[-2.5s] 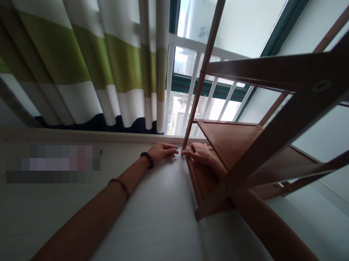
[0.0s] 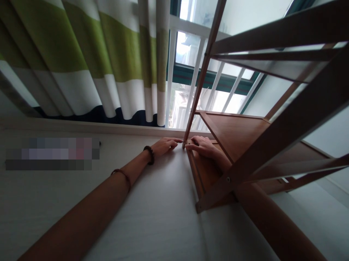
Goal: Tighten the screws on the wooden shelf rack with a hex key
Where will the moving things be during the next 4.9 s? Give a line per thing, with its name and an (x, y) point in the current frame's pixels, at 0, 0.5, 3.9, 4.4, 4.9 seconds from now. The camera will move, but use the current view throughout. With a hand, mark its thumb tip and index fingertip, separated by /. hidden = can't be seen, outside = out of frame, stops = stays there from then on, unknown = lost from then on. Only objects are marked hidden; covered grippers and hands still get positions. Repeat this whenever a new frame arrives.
left hand: (178, 144)/(183, 143) (179, 141)/(180, 142) (177, 139)/(176, 141) (176, 139)/(176, 137) (177, 143)/(175, 147)

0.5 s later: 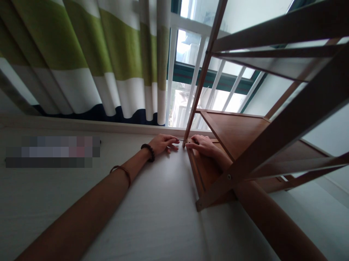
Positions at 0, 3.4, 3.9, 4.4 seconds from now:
left hand: (179, 140)/(180, 141) (177, 138)/(176, 140) (177, 138)/(176, 136) (177, 142)/(175, 146)

